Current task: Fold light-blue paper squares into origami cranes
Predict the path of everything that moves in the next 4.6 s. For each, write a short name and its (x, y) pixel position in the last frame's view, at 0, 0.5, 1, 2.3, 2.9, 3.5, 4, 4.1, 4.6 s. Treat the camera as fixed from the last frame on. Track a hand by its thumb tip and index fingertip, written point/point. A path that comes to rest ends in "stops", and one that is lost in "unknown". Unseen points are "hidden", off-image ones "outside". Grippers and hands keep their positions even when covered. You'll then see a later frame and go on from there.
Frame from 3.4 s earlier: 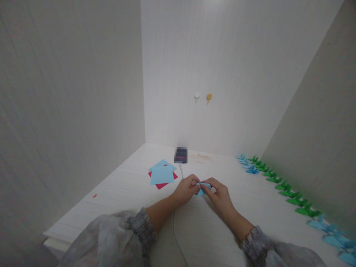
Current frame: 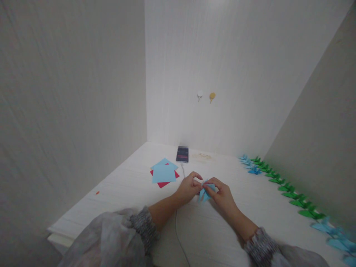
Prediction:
light-blue folded origami paper: (206, 191) (206, 187) (207, 192) (200, 181) (198, 181) (201, 187) stops
left hand: (206, 186)/(201, 180) (203, 184)/(202, 177) (206, 185)/(201, 177) (202, 180)/(203, 185) (199, 174)/(199, 181) (203, 178)/(205, 183) (209, 194)/(206, 185) (210, 197)/(207, 188) (205, 196)/(203, 187)
right hand: (206, 185)/(204, 187) (209, 182)/(207, 184) (207, 183)/(206, 184) (206, 184)/(203, 183) (204, 187)/(200, 180) (207, 183)/(202, 180) (205, 185)/(204, 181) (207, 184)/(205, 180) (206, 185)/(204, 186)

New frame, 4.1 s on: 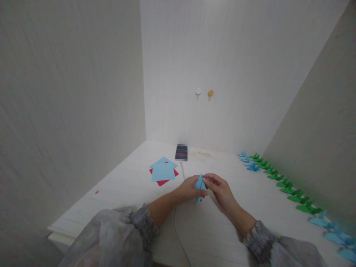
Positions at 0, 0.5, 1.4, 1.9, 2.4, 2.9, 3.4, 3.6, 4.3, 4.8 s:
right hand: (206, 181)/(204, 178) (205, 182)/(204, 183) (209, 177)/(207, 180) (207, 179)/(203, 181) (208, 180)/(205, 184) (208, 178)/(207, 184) (211, 178)/(207, 181) (212, 178)/(206, 181) (208, 181)/(205, 185) (209, 179)/(204, 179)

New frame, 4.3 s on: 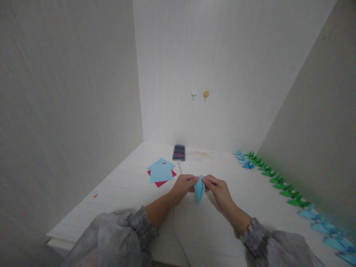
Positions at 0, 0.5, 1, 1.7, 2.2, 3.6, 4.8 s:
left hand: (199, 178)/(203, 184) (202, 184)/(203, 180) (202, 183)/(200, 176) (202, 185)/(200, 178) (204, 187)/(204, 179) (205, 196)/(206, 186) (203, 197)/(205, 187)

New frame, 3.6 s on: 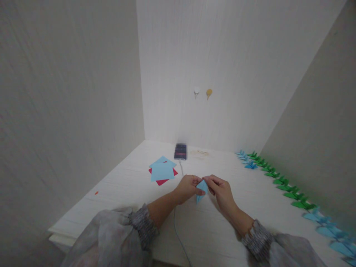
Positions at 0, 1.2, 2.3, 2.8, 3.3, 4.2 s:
left hand: (207, 195)/(208, 186) (205, 197)/(207, 187) (205, 192)/(201, 178) (206, 190)/(198, 174) (208, 191)/(201, 176) (209, 201)/(203, 180)
right hand: (207, 179)/(203, 181) (207, 177)/(204, 181) (203, 178)/(206, 181) (204, 178)/(206, 179) (210, 175)/(212, 171) (213, 174)/(217, 171)

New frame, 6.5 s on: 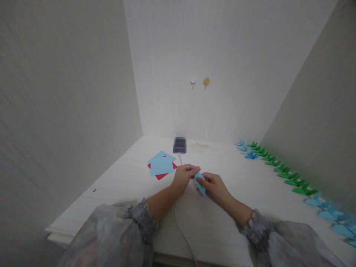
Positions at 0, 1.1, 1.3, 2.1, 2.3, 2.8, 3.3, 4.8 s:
light-blue folded origami paper: (200, 184) (203, 174) (203, 176) (203, 178) (203, 178) (203, 179) (204, 178) (203, 175)
left hand: (199, 167)/(199, 171) (197, 165)/(197, 168) (204, 174)/(202, 170) (202, 175)/(202, 172) (201, 175)/(200, 173) (202, 176)/(200, 173) (203, 175)/(201, 172) (202, 173)/(196, 167)
right hand: (198, 179)/(197, 182) (204, 174)/(203, 175) (204, 176)/(205, 172) (207, 175)/(207, 173) (207, 176)/(206, 174) (207, 177)/(206, 177) (208, 177)/(206, 177) (207, 174)/(204, 173)

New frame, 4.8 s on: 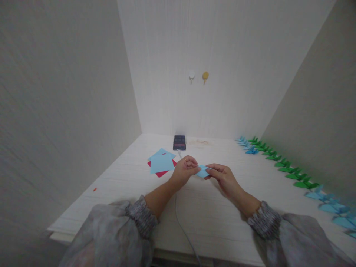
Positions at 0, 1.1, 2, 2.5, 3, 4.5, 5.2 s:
light-blue folded origami paper: (203, 171) (201, 176) (202, 175) (202, 176) (202, 178) stops
left hand: (201, 169)/(196, 164) (201, 173)/(195, 165) (200, 170)/(194, 162) (202, 175)/(195, 161) (201, 177)/(195, 165) (191, 181)/(202, 180) (196, 185)/(202, 187)
right hand: (207, 170)/(204, 168) (202, 174)/(202, 176) (204, 173)/(205, 176) (204, 173)/(203, 175) (203, 177)/(204, 181) (207, 179)/(203, 181) (206, 182)/(203, 186)

